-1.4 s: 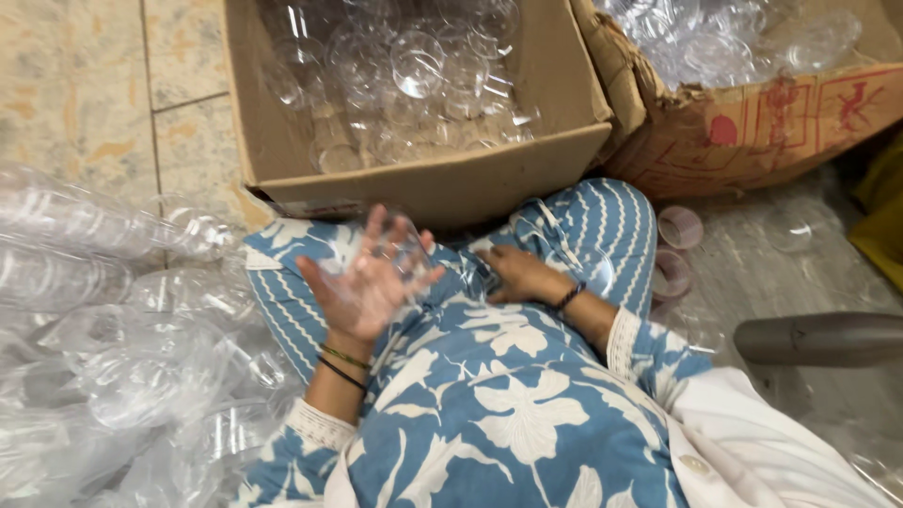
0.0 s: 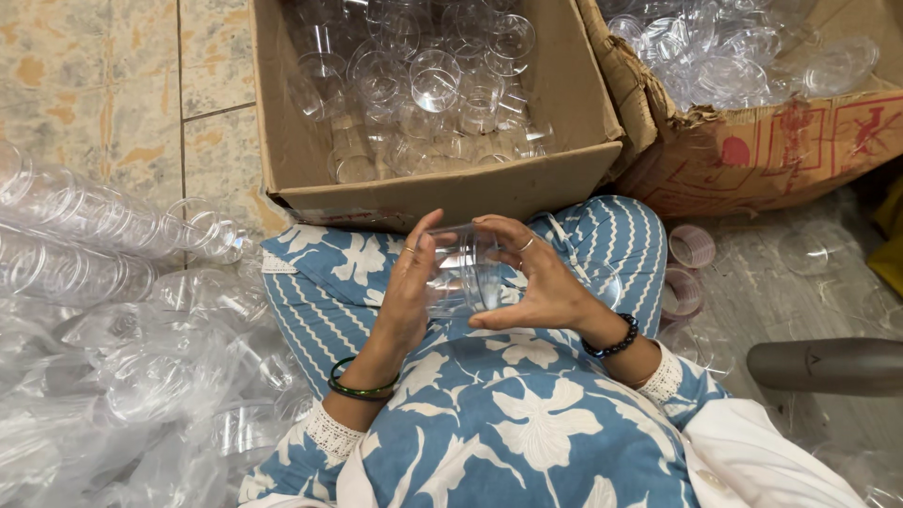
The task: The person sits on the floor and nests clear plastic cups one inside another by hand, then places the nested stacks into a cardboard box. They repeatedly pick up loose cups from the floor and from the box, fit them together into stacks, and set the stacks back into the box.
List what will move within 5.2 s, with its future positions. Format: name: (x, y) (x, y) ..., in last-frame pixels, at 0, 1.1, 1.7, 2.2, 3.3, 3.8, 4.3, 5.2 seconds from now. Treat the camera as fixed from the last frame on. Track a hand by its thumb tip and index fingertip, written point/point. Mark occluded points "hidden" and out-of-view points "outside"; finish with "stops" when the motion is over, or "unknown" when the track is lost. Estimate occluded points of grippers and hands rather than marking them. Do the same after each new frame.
clear plastic cup: (451, 271) (442, 261) (425, 263) (399, 235) (443, 263) (445, 264) (454, 261) (406, 291)
clear round lid: (484, 268) (469, 256) (434, 251) (476, 237) (471, 258) (471, 259) (462, 257) (408, 288)
left hand: (421, 240)/(438, 215) (466, 302)/(424, 233) (417, 245)/(395, 237) (392, 266)/(374, 190) (388, 236)/(425, 216) (395, 237)/(429, 221) (478, 293)/(443, 212) (417, 330)/(382, 260)
right hand: (478, 323)/(479, 224) (468, 300)/(467, 218) (471, 273)/(476, 214) (510, 248)/(500, 210) (463, 317)/(466, 216) (458, 310)/(469, 220) (462, 269)/(467, 234) (408, 307)/(396, 260)

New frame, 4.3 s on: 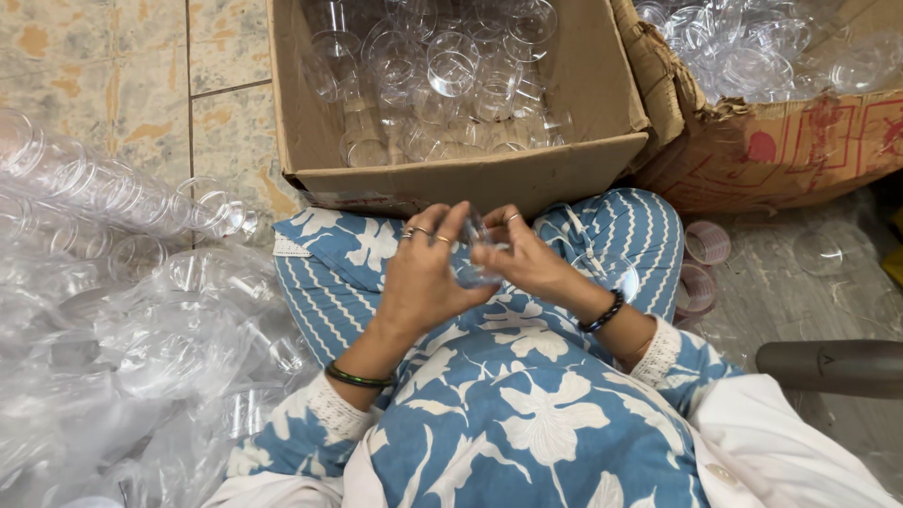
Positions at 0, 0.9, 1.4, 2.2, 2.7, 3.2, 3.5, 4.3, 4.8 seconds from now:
clear plastic cup: (468, 251) (416, 279) (419, 289) (379, 267) (209, 207) (194, 199) (194, 198) (236, 220) hidden
clear round lid: (477, 247) (419, 276) (423, 286) (380, 264) (205, 202) (193, 193) (193, 193) (236, 216) hidden
left hand: (492, 284)/(461, 200) (427, 319)/(393, 247) (430, 326)/(400, 254) (372, 274)/(344, 248) (187, 188)/(198, 231) (241, 192)/(191, 185) (252, 192)/(188, 178) (490, 308)/(487, 283) (489, 279)/(484, 258)
right hand: (476, 260)/(480, 224) (418, 295)/(406, 247) (425, 307)/(412, 254) (396, 262)/(392, 224) (479, 248)/(477, 220) (470, 265)/(470, 242) (492, 261)/(493, 237) (585, 327)/(604, 268) (484, 299)/(499, 228)

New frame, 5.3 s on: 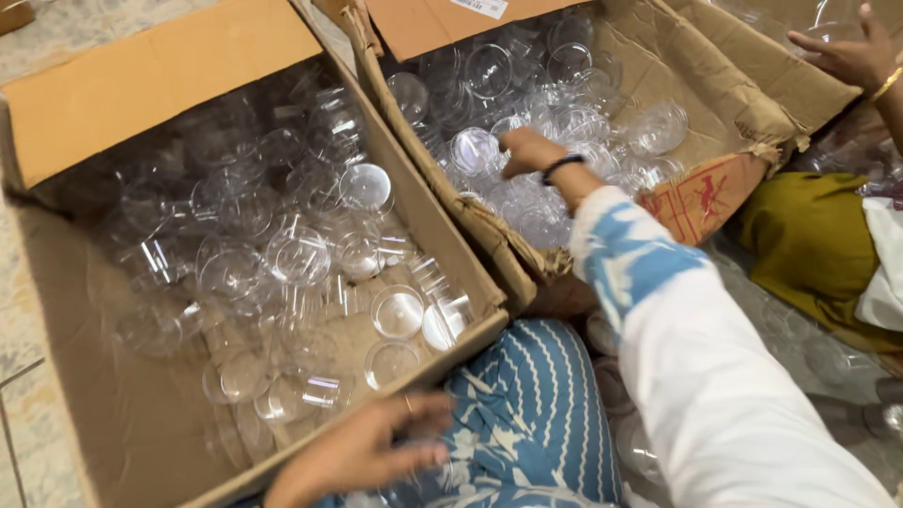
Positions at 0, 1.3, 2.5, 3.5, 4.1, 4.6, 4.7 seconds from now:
bunch of clear lids: hidden (439, 165) (452, 100) (425, 430) stops
bunch of clear lids: hidden hidden hidden hidden (479, 196) (482, 186) (496, 169)
left hand: (427, 452)/(434, 406) (394, 344)/(384, 303) (382, 320)/(366, 287) (386, 300)/(371, 277) (392, 314)/(377, 286) (388, 304)/(374, 277) (387, 300)/(373, 275)
right hand: (499, 179)/(497, 148) (410, 141)/(438, 148) (448, 87)/(439, 68) (477, 169)/(496, 168) (469, 214)/(468, 180) (476, 197)/(471, 174) (494, 167)/(496, 139)

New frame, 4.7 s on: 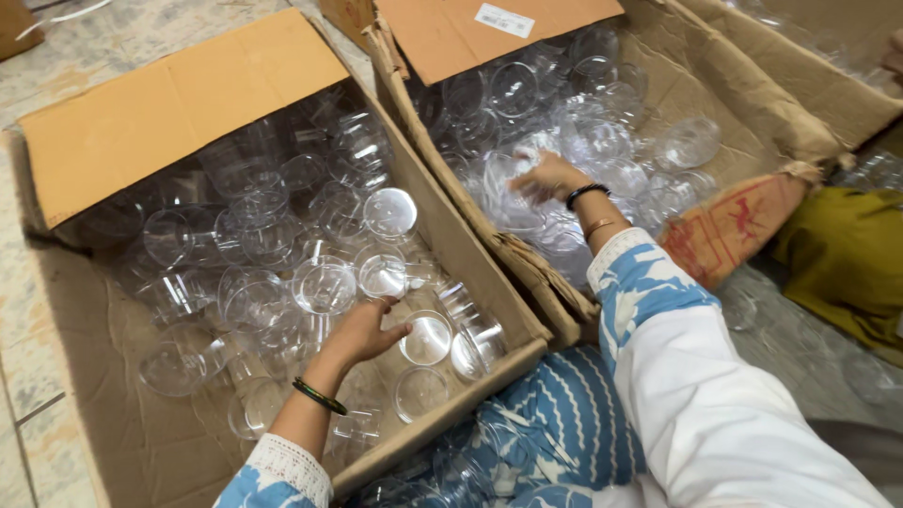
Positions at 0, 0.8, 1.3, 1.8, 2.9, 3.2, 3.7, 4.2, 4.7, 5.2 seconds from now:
bunch of clear lids: (515, 188) (492, 470) (497, 459) (497, 459) (497, 459) hidden hidden hidden hidden hidden
stack of clear lids: hidden hidden hidden (598, 243) (611, 177) (501, 443) (497, 456) stops
left hand: (408, 328)/(393, 300) (412, 325)/(395, 298) (405, 322)/(389, 294) (406, 321)/(390, 293) (402, 311)/(386, 283) (404, 316)/(390, 290) (406, 327)/(393, 297) (405, 344)/(391, 313) stops
right hand: (514, 187)/(514, 157) (498, 485)/(471, 411) (556, 257)/(580, 225) (582, 262)/(580, 247) (639, 179)/(632, 144) (561, 473)/(522, 410) (559, 257)/(553, 223) (592, 244)/(615, 182) (585, 213)/(629, 205) (583, 217)/(622, 215)

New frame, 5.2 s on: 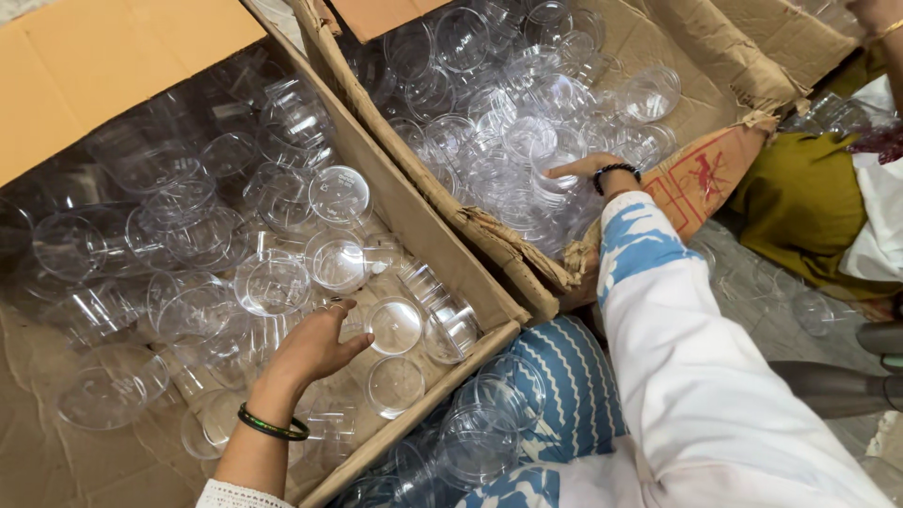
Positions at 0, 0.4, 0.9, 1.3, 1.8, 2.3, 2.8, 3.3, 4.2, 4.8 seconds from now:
bunch of clear lids: (557, 181) (547, 181) (565, 234) outside outside outside hidden hidden hidden hidden
bunch of clear lids: hidden hidden hidden hidden (487, 153) (507, 106) (478, 395) (486, 394) (501, 392) (501, 392)
left hand: (369, 339)/(348, 301) (370, 341)/(349, 305) (366, 325)/(347, 291) (374, 323)/(355, 289) (379, 326)/(360, 289) (375, 309)/(356, 279) (328, 267)/(297, 241) (192, 289)/(150, 285) (236, 307)/(196, 292) (245, 307)/(209, 290)
right hand: (545, 179)/(582, 174) (534, 180)/(548, 159) (562, 215)/(546, 170) (498, 384)/(471, 326) (466, 162)/(497, 163) (508, 100)/(511, 68) (481, 413)/(438, 357) (155, 194)/(208, 98) (291, 141)/(275, 93) (339, 198)/(341, 184)

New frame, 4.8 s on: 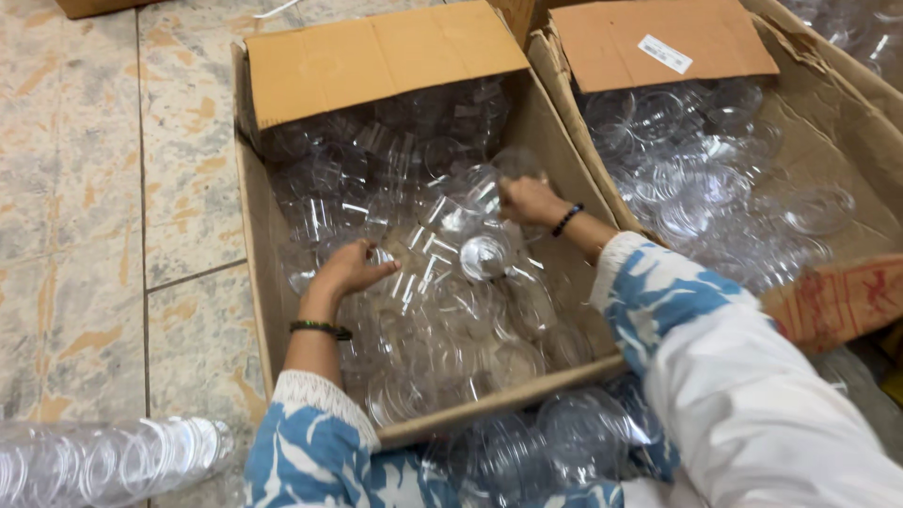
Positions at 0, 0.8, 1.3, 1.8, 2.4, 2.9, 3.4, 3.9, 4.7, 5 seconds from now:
clear plastic cup: (370, 264) (380, 402) (403, 477) (395, 482) (437, 457) (423, 475) (502, 484) (521, 497) (526, 505) (502, 497)
clear round lid: hidden hidden (562, 412) (570, 412) (555, 406) (567, 417) (542, 489) (568, 506) (559, 493) outside
left hand: (398, 266)/(370, 245) (340, 436)/(380, 354) outside/(400, 432) outside/(390, 439) (373, 477)/(440, 417) (361, 507)/(413, 432) (455, 482)/(472, 421) (477, 485)/(480, 422) outside/(477, 462) outside/(463, 424)
right hand: (498, 211)/(503, 200) (527, 496)/(531, 476) (550, 507)/(546, 449) (566, 462)/(573, 416) (572, 439)/(573, 390) (583, 462)/(579, 439) outside/(532, 422) outside/(545, 436) outside/(523, 414) outside/(515, 426)

